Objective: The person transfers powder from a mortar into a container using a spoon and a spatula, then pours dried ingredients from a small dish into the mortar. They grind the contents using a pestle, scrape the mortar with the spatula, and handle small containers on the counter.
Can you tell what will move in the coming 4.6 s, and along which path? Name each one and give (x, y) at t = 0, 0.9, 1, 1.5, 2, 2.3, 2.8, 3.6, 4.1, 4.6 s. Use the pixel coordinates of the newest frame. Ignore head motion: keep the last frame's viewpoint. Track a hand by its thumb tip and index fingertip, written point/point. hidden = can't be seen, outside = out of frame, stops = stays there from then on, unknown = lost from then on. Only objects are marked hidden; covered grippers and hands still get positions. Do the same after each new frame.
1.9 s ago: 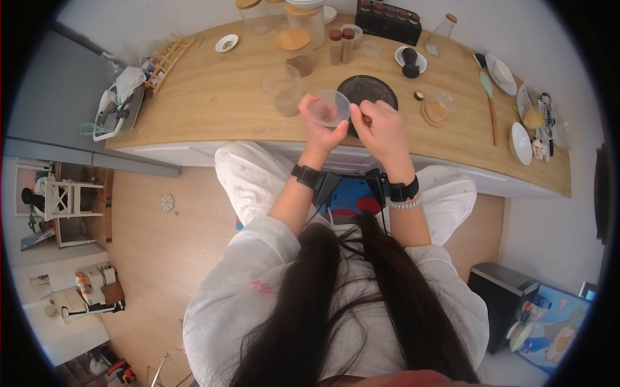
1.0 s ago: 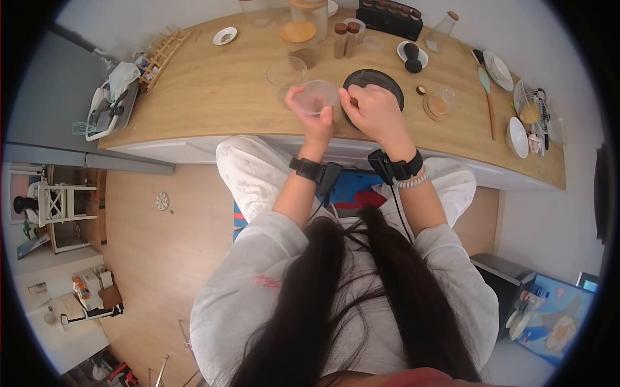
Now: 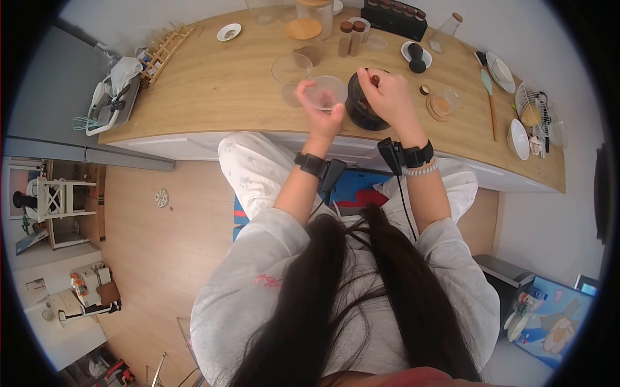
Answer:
clear plastic cup: (325, 94) (330, 94) (330, 94) (338, 95) (345, 111) (346, 112) (346, 111) (350, 104) (354, 102) (356, 102)
red spatula: (372, 85) (372, 83) (372, 83) (371, 82) (377, 83) (378, 81) (374, 77) (372, 72) (375, 72) (380, 79)
left hand: (343, 104)/(313, 84) (348, 106)/(317, 83) (348, 106)/(317, 83) (357, 107)/(327, 81) (361, 125)/(344, 96) (361, 126)/(345, 96) (360, 124)/(344, 94) (366, 118)/(348, 88) (371, 116)/(353, 87) (373, 115)/(356, 85)

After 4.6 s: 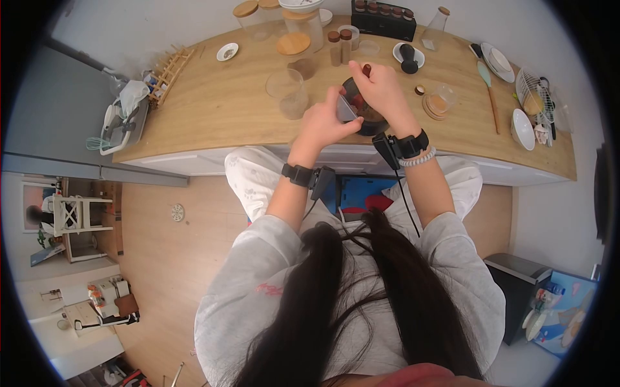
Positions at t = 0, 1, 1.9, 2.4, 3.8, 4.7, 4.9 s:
clear plastic cup: (344, 110) (356, 100) (343, 113) (343, 120) stops
red spatula: (362, 85) (389, 94) (390, 99) (381, 109) hidden (382, 115) (382, 114)
left hand: (361, 121)/(342, 93) (369, 114)/(357, 85) (357, 127)/(336, 96) (357, 135)/(334, 104) stops
right hand: (352, 65)/(359, 83) (400, 72)/(392, 88) (417, 81)/(401, 93) (405, 86)/(390, 102) unknown

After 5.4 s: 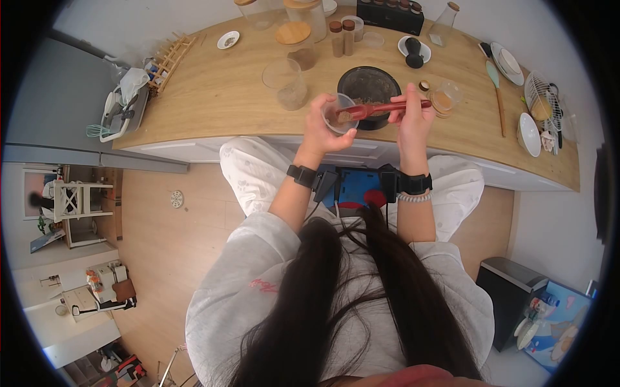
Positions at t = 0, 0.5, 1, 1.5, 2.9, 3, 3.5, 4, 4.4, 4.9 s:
red spatula: (384, 107) (381, 103) (378, 103) (382, 103) (384, 103) (389, 103) (387, 106) (374, 105) (380, 95) (392, 99)
left hand: (353, 131)/(331, 98) (353, 130)/(330, 96) (351, 129)/(328, 96) (350, 129)/(326, 95) (347, 125)/(317, 93) stops
right hand: (412, 86)/(395, 100) (407, 88)/(392, 97) (404, 94)/(392, 100) (413, 97)/(400, 100) (390, 97)/(386, 101) (396, 94)/(391, 99) (391, 102)/(392, 107) (380, 95)/(381, 107) (394, 77)/(385, 92) (419, 84)/(403, 96)

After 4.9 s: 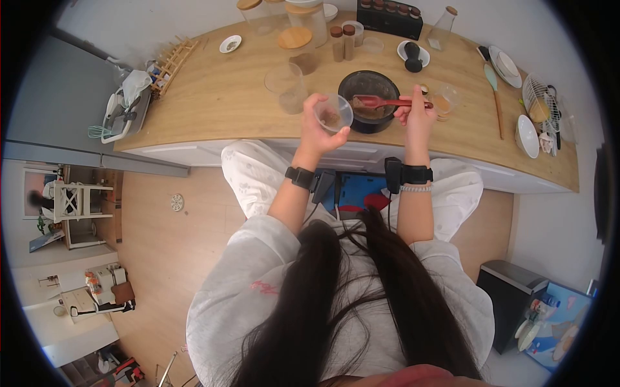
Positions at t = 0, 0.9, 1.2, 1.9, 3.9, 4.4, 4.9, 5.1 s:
clear plastic cup: (332, 113) (332, 113) (332, 113) (332, 114) (318, 115) (325, 113) stops
red spatula: (391, 103) (372, 105) (371, 106) (381, 105) (407, 97) stops
left hand: (349, 129)/(322, 97) (348, 127)/(320, 96) (347, 127)/(320, 97) (348, 128)/(321, 97) (335, 130)/(302, 100) (342, 128)/(309, 100) stops
right hand: (418, 87)/(402, 99) (404, 95)/(381, 101) (400, 100)/(379, 104) (413, 102)/(391, 103) (436, 98)/(415, 97) stops

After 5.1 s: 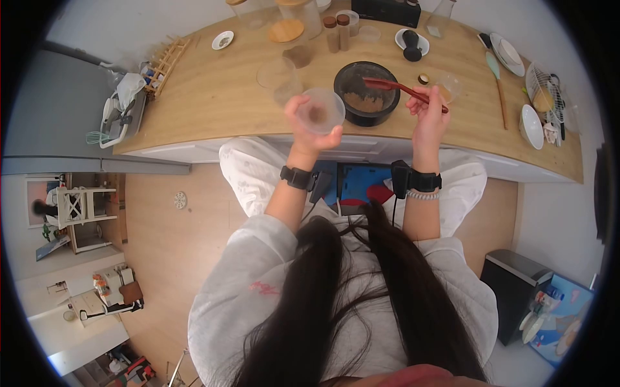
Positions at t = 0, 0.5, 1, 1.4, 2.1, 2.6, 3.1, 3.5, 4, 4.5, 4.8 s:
left hand: (342, 127)/(305, 96) (341, 126)/(304, 96) (341, 124)/(310, 96) (340, 124)/(305, 95) (341, 126)/(304, 96) (337, 121)/(304, 94) (345, 122)/(315, 94) (337, 125)/(300, 96) (338, 121)/(301, 93) (335, 114)/(300, 89) (338, 120)/(304, 92)
right hand: (436, 89)/(415, 89) (437, 89)/(416, 90) (437, 89)/(415, 89) (437, 88)/(417, 89) (440, 90)/(419, 89) (437, 89)/(416, 89) (438, 89)/(418, 90) (441, 90)/(420, 91) (435, 89)/(415, 90) (431, 88)/(412, 90) (417, 89)/(405, 90)

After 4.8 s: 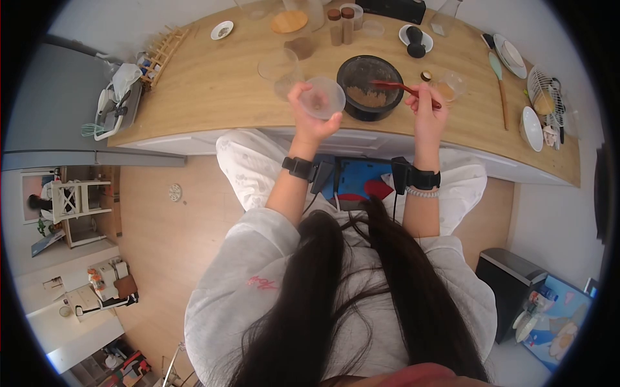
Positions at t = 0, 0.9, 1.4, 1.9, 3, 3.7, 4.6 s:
red spatula: (406, 89) (387, 98) (388, 96) (384, 95) (385, 92) stops
right hand: (423, 86)/(411, 87) (391, 96)/(389, 96) (388, 94)/(388, 97) (386, 93)/(384, 96) (392, 89)/(386, 91) (393, 89)/(387, 92) (398, 87)/(388, 91)

